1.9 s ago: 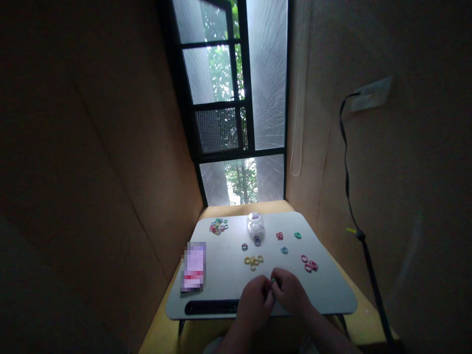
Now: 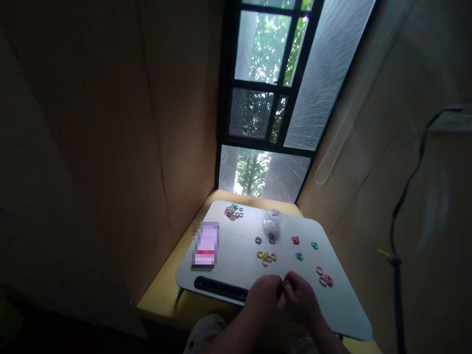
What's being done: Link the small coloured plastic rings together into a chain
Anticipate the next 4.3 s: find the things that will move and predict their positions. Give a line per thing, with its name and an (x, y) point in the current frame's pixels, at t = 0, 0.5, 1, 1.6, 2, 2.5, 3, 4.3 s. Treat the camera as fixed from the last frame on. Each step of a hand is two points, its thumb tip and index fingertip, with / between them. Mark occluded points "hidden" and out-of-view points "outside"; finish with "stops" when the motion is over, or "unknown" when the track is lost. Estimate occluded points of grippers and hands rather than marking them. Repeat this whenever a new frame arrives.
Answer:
right hand: (288, 284)/(288, 289) (290, 285)/(289, 289) (291, 288)/(289, 288) (292, 290)/(289, 289) (292, 293)/(290, 293) (291, 283)/(288, 283) (289, 281)/(288, 283) (292, 285)/(288, 284)

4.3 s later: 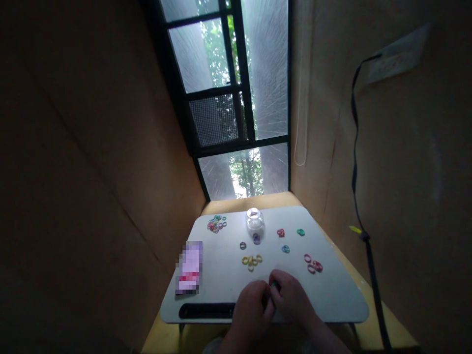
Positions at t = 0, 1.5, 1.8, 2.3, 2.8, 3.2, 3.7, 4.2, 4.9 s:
left hand: (268, 298)/(268, 301) (262, 286)/(264, 286) (262, 284)/(262, 287) (263, 285)/(263, 286) (263, 287)/(266, 288) (264, 289)/(265, 288) (264, 289)/(264, 288) (264, 292)/(265, 291) (263, 296)/(266, 294)
right hand: (277, 288)/(273, 288) (268, 281)/(274, 290) (270, 285)/(271, 289) (272, 285)/(271, 288) (272, 285)/(272, 288) stops

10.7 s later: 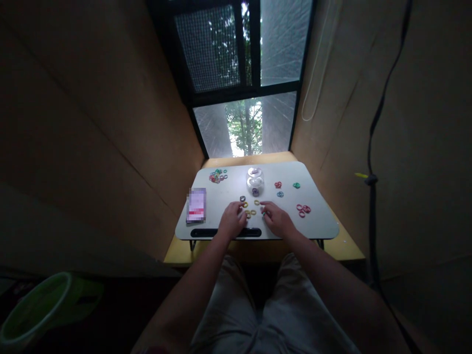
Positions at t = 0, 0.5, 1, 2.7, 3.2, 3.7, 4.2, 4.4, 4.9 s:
left hand: (244, 213)/(245, 205) (254, 216)/(256, 210) (253, 210)/(251, 200) (297, 183)/(299, 184) (249, 189)/(251, 186) (221, 183)/(223, 180) (222, 180)/(222, 181) (220, 178)/(221, 178) (215, 172)/(214, 173)

